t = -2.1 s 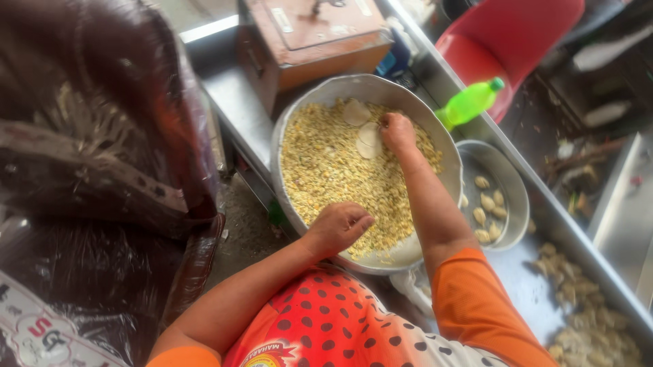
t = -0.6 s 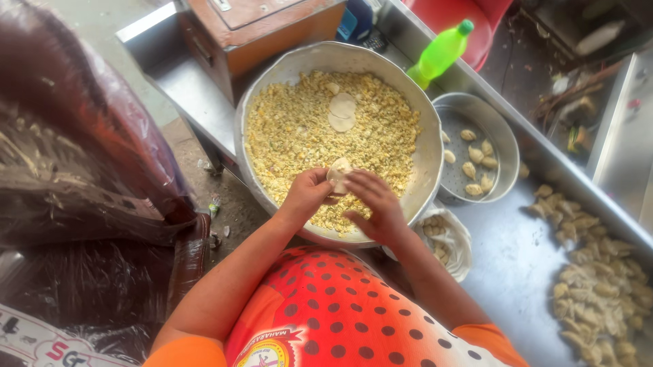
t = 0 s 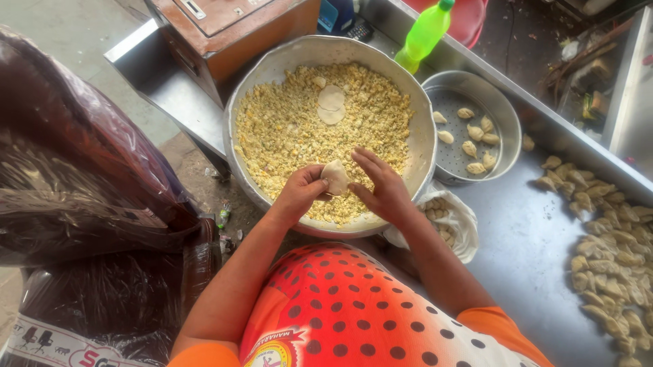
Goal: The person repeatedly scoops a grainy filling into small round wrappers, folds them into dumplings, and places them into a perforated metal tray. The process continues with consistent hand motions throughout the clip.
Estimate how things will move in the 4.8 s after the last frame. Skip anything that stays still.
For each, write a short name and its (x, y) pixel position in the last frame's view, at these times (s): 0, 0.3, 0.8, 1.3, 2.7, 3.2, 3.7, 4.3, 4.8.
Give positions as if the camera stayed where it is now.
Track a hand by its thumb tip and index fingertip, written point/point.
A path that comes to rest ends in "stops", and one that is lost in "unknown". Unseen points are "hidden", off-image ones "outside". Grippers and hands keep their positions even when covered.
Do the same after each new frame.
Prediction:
round dough wrapper / dumpling: (335, 177) (333, 174) (337, 171) hidden (349, 160) (330, 167) (326, 165) (333, 165) (333, 165)
left hand: (327, 180)/(337, 172) (326, 180)/(337, 171) (329, 189)/(338, 176) (320, 168)/(332, 173) (318, 158)/(333, 160) (320, 162)/(332, 156) (321, 169)/(329, 155) (329, 166)/(336, 155) (330, 166)/(337, 157)
right hand: (347, 190)/(350, 157) (331, 212)/(339, 166) (352, 175)/(349, 172) (309, 216)/(315, 166) (354, 168)/(352, 166) (377, 175)/(376, 166) (365, 164)/(357, 151) (381, 199)/(369, 194) (384, 207)/(374, 206)

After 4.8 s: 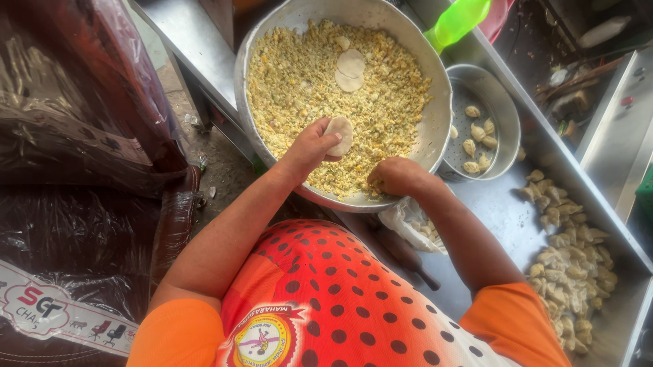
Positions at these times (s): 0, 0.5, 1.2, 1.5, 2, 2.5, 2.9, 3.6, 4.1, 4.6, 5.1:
left hand: (340, 135)/(347, 127) (339, 127)/(346, 126) (324, 111)/(345, 128) (325, 109)/(344, 129) (324, 110)/(344, 127) (326, 112)/(344, 126) (333, 128)/(340, 128) (337, 132)/(342, 139) (336, 131)/(341, 137) (333, 128)/(339, 136) (336, 134)/(339, 135)
right hand: (380, 188)/(370, 185) (373, 190)/(364, 188) (338, 141)/(337, 130) (340, 141)/(342, 129) (345, 141)/(343, 135) (365, 136)/(363, 134) (361, 157)/(361, 150) (346, 152)/(349, 145) (353, 148)/(352, 143) (355, 143)/(352, 144) (343, 164)/(349, 148)

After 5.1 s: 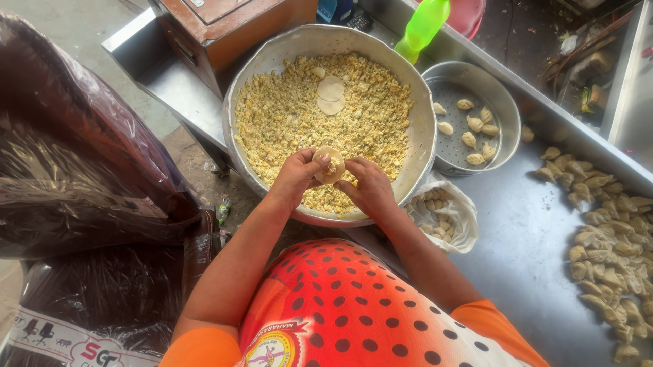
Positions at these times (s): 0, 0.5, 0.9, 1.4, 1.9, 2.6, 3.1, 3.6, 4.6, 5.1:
round dough wrapper / dumpling: (329, 164) (327, 165) (329, 169) (329, 169) (331, 166) (337, 167) (335, 169) (337, 171) (342, 162) (338, 164)
left hand: (326, 156)/(331, 156) (329, 159)/(331, 159) (333, 165)/(333, 162) (333, 163)/(332, 163) (333, 162)/(335, 163) (334, 164)/(342, 161) (335, 164)/(341, 159) (338, 169)/(342, 166) (338, 166)/(347, 159) (334, 165)/(342, 155)
right hand: (339, 183)/(343, 167) (341, 174)/(342, 165) (344, 170)/(347, 165) (345, 171)/(343, 167) (342, 172)/(343, 169) (347, 167)/(348, 165) (344, 178)/(344, 169) (342, 173)/(343, 169) (348, 165)/(350, 160) (345, 166)/(343, 162)

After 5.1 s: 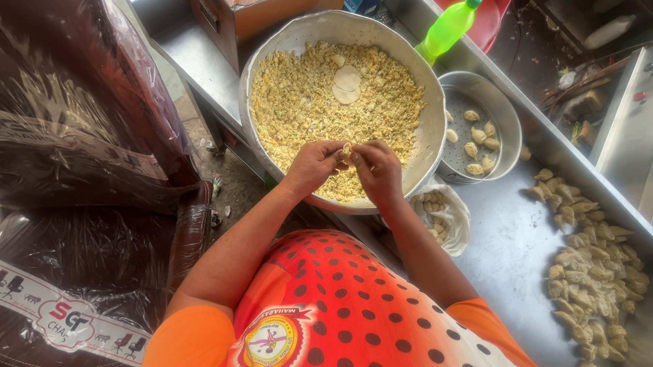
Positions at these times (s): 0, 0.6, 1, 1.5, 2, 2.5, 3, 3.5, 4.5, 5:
round dough wrapper / dumpling: (347, 152) (351, 159) (348, 157) (348, 161) (372, 162) (374, 165) (348, 177) (474, 137) (460, 120) (460, 120)
left hand: (342, 152)/(351, 144) (345, 160)/(356, 152) (347, 157)/(353, 152) (338, 151)/(339, 165) (337, 151)/(337, 146) (342, 155)/(342, 152) (346, 170)/(348, 166) (353, 167)/(352, 159) stops
right hand: (353, 155)/(352, 151) (355, 157)/(357, 154) (355, 163)/(350, 157) (339, 169)/(345, 151) (366, 162)/(373, 146) (370, 167)/(380, 143) (349, 180)/(354, 155) (466, 139)/(474, 129) (337, 84)/(340, 82) (351, 65)/(352, 66)

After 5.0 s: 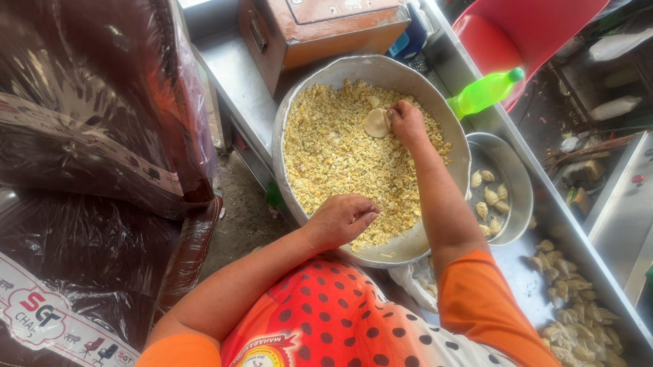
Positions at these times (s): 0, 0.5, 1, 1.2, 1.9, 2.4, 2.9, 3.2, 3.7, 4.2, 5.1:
round dough wrapper: (377, 122) (388, 111) (384, 170) (381, 180) (427, 195) (399, 199) (370, 204) (399, 205) (409, 204) (369, 192) (369, 195)
round dough wrapper: (377, 125) (386, 114) (378, 172) (374, 180) (376, 182) (381, 177) stops
left hand: (375, 216)/(376, 213) (367, 192)/(364, 174) (373, 169)/(366, 145) (368, 176)/(366, 157) (373, 172)/(378, 167) (347, 166)/(341, 148) (350, 191)/(350, 193) (364, 187)/(364, 184) (375, 195)/(377, 192) (366, 186)/(376, 185) (364, 193)/(367, 183)
right hand: (384, 108)/(385, 109) (393, 106)/(391, 106) (395, 158)/(392, 159) (393, 171)/(391, 167) (435, 191)/(434, 184) (409, 199)/(410, 188) (384, 196)/(380, 184) (404, 196)/(400, 185) (420, 192)/(418, 178) (403, 194)/(402, 179) (382, 200)/(380, 194)

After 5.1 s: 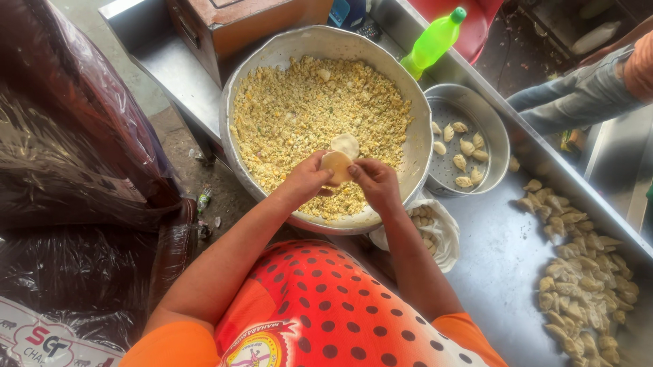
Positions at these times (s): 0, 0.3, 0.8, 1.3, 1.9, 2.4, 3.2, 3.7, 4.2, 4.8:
round dough wrapper: (336, 167) (331, 166) (327, 161) (311, 141) (315, 142) (319, 147) (321, 151) (331, 163) (330, 169) (336, 172)
left hand: (331, 167)/(335, 157) (320, 148)/(334, 161) (317, 153)/(328, 156) (311, 143)/(317, 136) (315, 146)/(320, 135) (319, 148)/(325, 139) (321, 150)/(327, 143) (315, 138)/(338, 151) (322, 143)/(341, 160) (329, 152)/(341, 165)
right hand: (351, 170)/(348, 165) (336, 188)/(332, 184) (326, 204)/(322, 186) (350, 201)/(344, 185) (342, 216)/(335, 212) (340, 208)/(342, 206) (347, 220)/(332, 220) (351, 183)/(351, 177) (334, 176)/(336, 162) (338, 172)/(337, 163)

